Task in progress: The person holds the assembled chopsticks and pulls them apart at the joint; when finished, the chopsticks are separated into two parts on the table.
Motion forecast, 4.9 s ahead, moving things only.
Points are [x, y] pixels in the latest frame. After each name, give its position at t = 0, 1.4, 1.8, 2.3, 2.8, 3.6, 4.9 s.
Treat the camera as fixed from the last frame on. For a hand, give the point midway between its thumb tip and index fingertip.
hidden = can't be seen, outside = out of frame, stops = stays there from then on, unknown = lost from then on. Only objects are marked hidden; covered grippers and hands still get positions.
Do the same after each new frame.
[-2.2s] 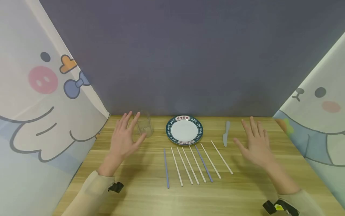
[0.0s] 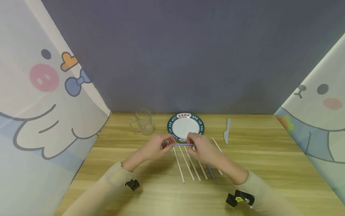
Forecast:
blue chopstick tip half: [170, 145] [164, 140] [154, 141] [154, 144] [154, 146] [154, 147] [152, 145]
blue chopstick handle half: [188, 145] [214, 137] [239, 137] [244, 143] [243, 146] stops
left hand: [174, 148] [168, 142] [158, 144] [157, 147] [157, 150] [161, 150] [179, 163]
right hand: [190, 150] [216, 139] [242, 141] [248, 147] [246, 151] [242, 147] [186, 173]

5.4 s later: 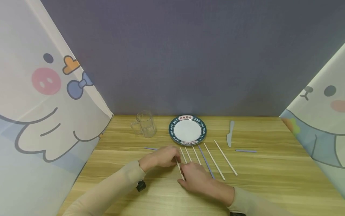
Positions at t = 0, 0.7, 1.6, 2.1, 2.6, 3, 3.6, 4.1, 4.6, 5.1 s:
white chopstick tip half: [177, 160] [176, 145] [181, 145] [181, 145] [182, 144] [182, 144] [182, 143] [183, 144] stops
white chopstick handle half: [183, 177] [193, 149] [198, 146] [198, 146] [200, 145] [200, 145] [200, 144] [200, 144] stops
left hand: [177, 166] [181, 151] [187, 150] [187, 150] [188, 149] [188, 149] [188, 149] [188, 149] stops
right hand: [181, 184] [193, 155] [193, 150] [193, 149] [195, 148] [195, 148] [195, 147] [196, 147] stops

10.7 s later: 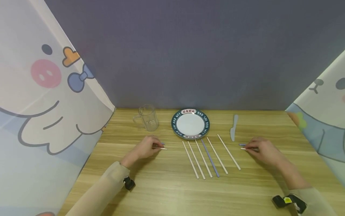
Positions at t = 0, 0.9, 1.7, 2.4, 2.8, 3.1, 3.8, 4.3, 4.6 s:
white chopstick tip half: [187, 151] [187, 151] [186, 152] [187, 143] stops
white chopstick handle half: [194, 169] [194, 169] [194, 170] [204, 145] stops
left hand: [160, 151] [184, 155] [187, 159] [192, 149] [196, 145] stops
right hand: [248, 153] [205, 155] [192, 170] [200, 148] [199, 147] [201, 149] [203, 149] stops

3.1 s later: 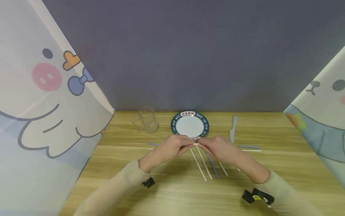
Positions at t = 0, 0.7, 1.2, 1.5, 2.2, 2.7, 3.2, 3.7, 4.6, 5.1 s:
left hand: [195, 147] [196, 148] [196, 149] [197, 148] [198, 146] [198, 148] [199, 147] [202, 144] [201, 149] [200, 151]
right hand: [201, 150] [202, 150] [204, 150] [204, 150] [204, 148] [206, 150] [207, 150] [207, 147] [207, 151] [207, 152]

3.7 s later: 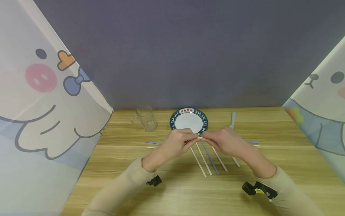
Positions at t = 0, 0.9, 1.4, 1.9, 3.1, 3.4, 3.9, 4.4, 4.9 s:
white chopstick tip half: [190, 139] [190, 143] [190, 145] [162, 132] [155, 155] [155, 155] [155, 155] [153, 155] [151, 155]
white chopstick handle half: [208, 139] [208, 143] [207, 144] [244, 126] [250, 149] stops
left hand: [200, 141] [199, 147] [199, 148] [170, 135] [158, 159] [157, 159] [161, 157] [189, 154] [193, 159]
right hand: [206, 144] [206, 148] [206, 150] [240, 134] [248, 154] [248, 154] [246, 152] [218, 153] [200, 166]

